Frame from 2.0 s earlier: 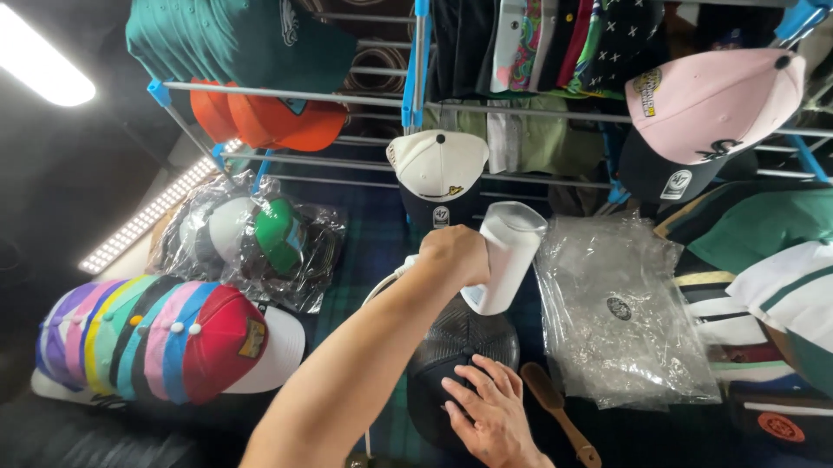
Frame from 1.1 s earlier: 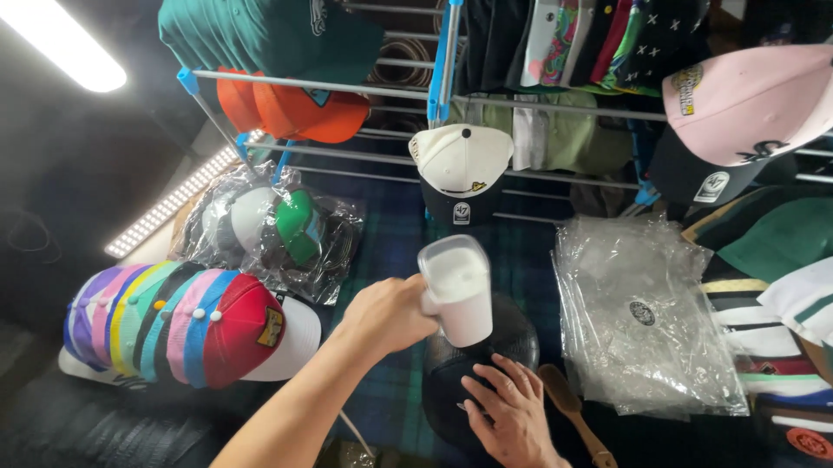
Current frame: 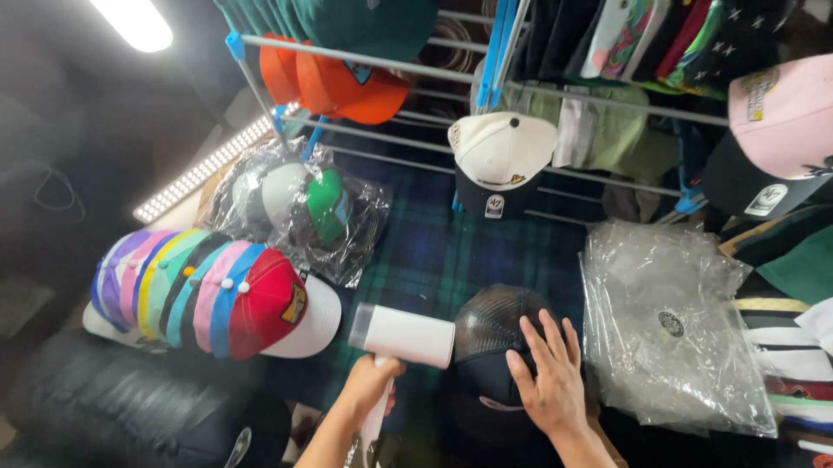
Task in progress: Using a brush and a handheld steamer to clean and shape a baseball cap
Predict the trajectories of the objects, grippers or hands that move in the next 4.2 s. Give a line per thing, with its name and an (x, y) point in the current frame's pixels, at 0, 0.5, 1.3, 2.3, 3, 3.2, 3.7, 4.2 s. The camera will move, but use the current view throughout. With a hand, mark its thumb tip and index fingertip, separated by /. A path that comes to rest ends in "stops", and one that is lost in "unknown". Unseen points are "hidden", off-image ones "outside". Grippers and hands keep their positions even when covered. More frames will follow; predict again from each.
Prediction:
white handheld steamer: (402, 338) (439, 284) (471, 250) (415, 305) (522, 290) (549, 270) (602, 303) (554, 271)
left hand: (403, 365)/(398, 367) (423, 315)/(414, 306) (453, 268)/(443, 268) (404, 334)/(398, 335) (480, 306)/(472, 294) (509, 288)/(499, 280) (611, 383)/(600, 342) (527, 372)/(512, 335)
right hand: (513, 356)/(525, 320) (513, 356)/(531, 322) (519, 358)/(530, 330) (519, 358)/(530, 329) (531, 358)/(534, 337) (531, 356)/(545, 340) (587, 351)/(573, 336) (568, 311)/(580, 296)

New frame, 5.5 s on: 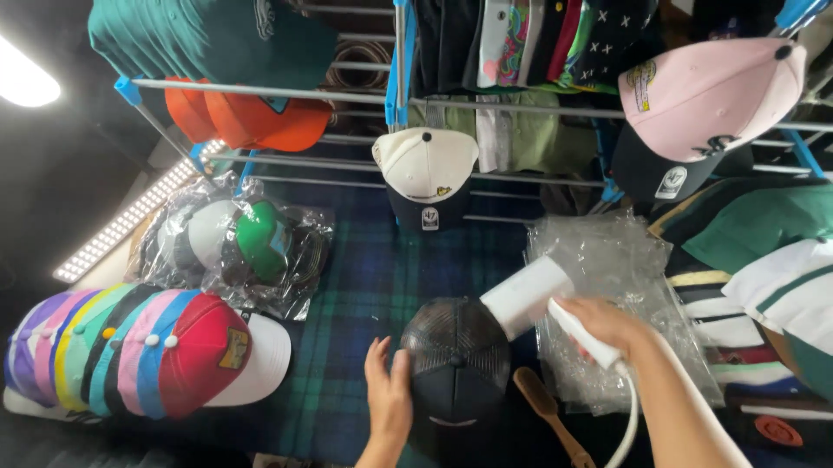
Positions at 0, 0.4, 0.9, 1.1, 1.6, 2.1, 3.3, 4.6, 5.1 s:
white handheld steamer: (528, 298) (563, 357) (523, 308) (498, 320) (541, 323) (556, 401) (506, 262) (509, 403) (515, 458)
left hand: (403, 359)/(393, 343) (391, 338)/(401, 343) (462, 375)/(441, 342) (462, 376)/(439, 343) (460, 372)/(439, 346) (458, 372)/(441, 345) (457, 374)/(438, 344) (400, 392)/(405, 397) (394, 390)/(408, 409)
right hand: (558, 305)/(559, 319) (585, 373)/(572, 398) (539, 362)/(544, 331) (516, 364)/(528, 325) (559, 326)/(563, 347) (572, 418)/(554, 435) (524, 277)/(536, 280) (515, 462)/(536, 441) (503, 467)/(536, 437)

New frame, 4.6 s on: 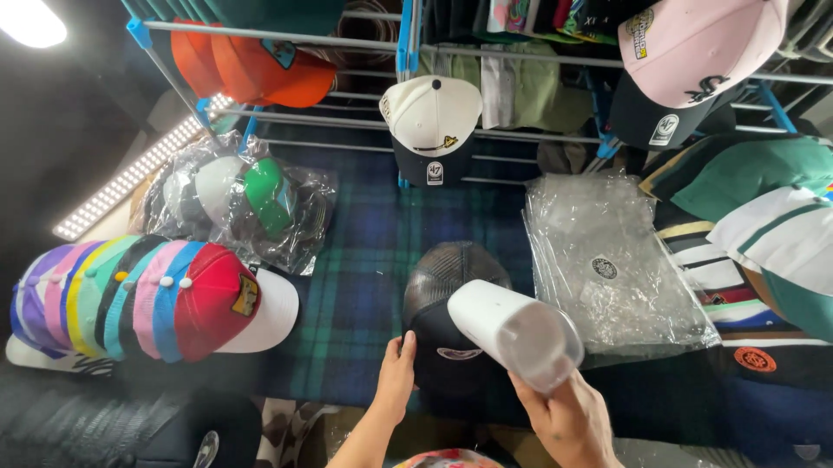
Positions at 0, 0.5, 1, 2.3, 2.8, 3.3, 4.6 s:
white handheld steamer: (513, 333) (520, 378) (424, 350) (417, 382) hidden hidden (426, 414)
left hand: (408, 329)/(411, 338) (401, 330)/(414, 350) (447, 375)/(443, 382) (392, 431)/(398, 453) unknown
right hand: (519, 383)/(538, 365) (508, 389)/(540, 356) (439, 410)/(446, 364) (483, 269)/(483, 256) (482, 268)/(480, 249) (484, 266)/(481, 247) (520, 335)/(485, 344)

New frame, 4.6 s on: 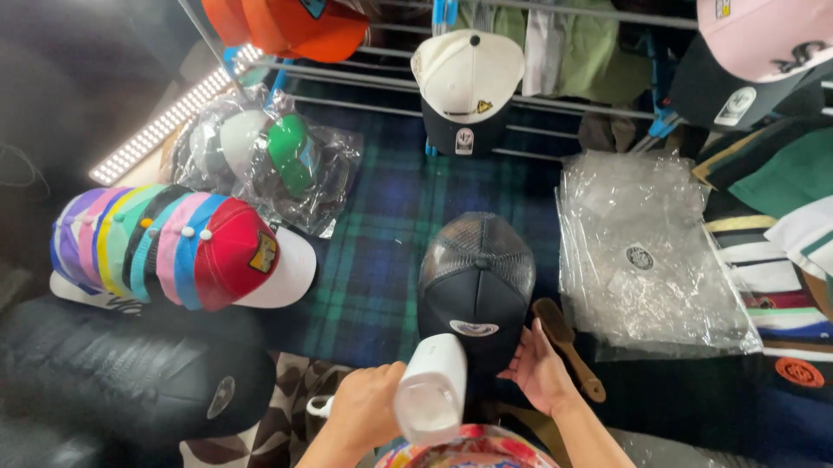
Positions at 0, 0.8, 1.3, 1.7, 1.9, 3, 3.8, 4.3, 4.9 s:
white handheld steamer: (432, 389) (410, 367) (417, 377) (537, 379) (522, 383) (512, 382) (453, 288) (398, 271) (490, 204)
left hand: (412, 404)/(395, 398) (385, 366)/(390, 347) (382, 374)/(390, 359) (492, 376)/(494, 373) (487, 386)/(478, 371) (472, 384)/(469, 370) (438, 315)/(428, 290) (389, 311)/(386, 314) (462, 239)/(456, 231)
right hand: (537, 321)/(499, 326) (548, 320)/(501, 323) (547, 320)/(501, 322) (538, 338)/(543, 318) (555, 316)/(514, 326) (544, 332)/(533, 317) (501, 316)/(510, 287) (499, 321)/(515, 286) (497, 322)/(515, 284)

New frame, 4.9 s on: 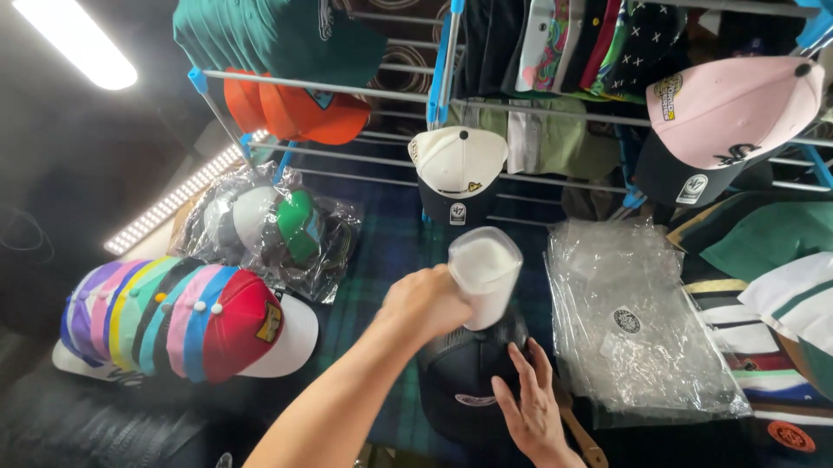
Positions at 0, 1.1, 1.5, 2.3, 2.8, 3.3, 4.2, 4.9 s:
white handheld steamer: (483, 277) (418, 288) (490, 274) (515, 278) (530, 251) (593, 350) (507, 353) (357, 318)
left hand: (459, 310)/(453, 300) (406, 324)/(404, 321) (511, 311)/(495, 302) (491, 376)/(471, 334) (493, 377)/(469, 334) (493, 375)/(469, 333) (540, 432)/(497, 361) (353, 329)/(367, 337)
right hand: (496, 385)/(511, 346) (500, 384)/(511, 346) (486, 396)/(504, 338) (544, 320)/(551, 291) (555, 277)/(558, 269) (621, 390)/(599, 395) (487, 465)/(494, 455) (541, 361)/(540, 350)

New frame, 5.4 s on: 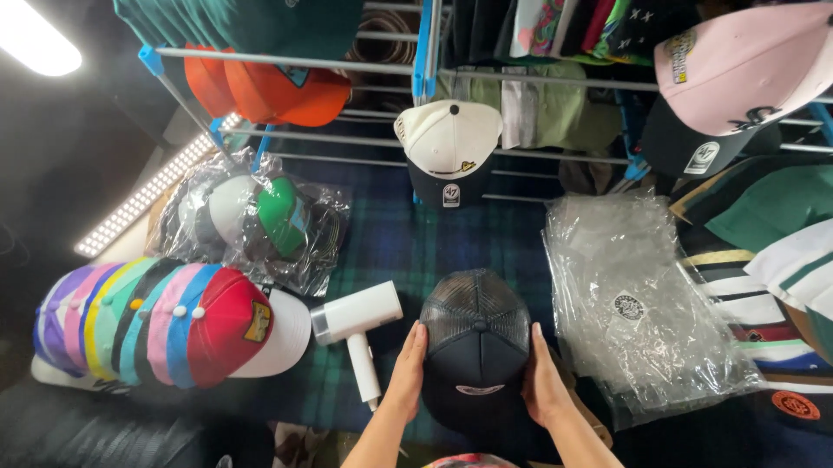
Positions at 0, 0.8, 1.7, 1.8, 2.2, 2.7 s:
black mesh trucker cap with round patch: (475, 348) (487, 257) (473, 408) (474, 416) (474, 405) (484, 410)
left hand: (421, 327)/(420, 322) (438, 257)/(429, 251) (409, 374)/(404, 381) (411, 377)/(407, 386) (455, 368)/(453, 332) (441, 342)/(431, 352)
right hand: (537, 324)/(505, 321) (522, 244)/(525, 244) (536, 374)/(538, 375) (535, 371)/(533, 370) (534, 357)/(529, 353) (533, 368)/(519, 345)

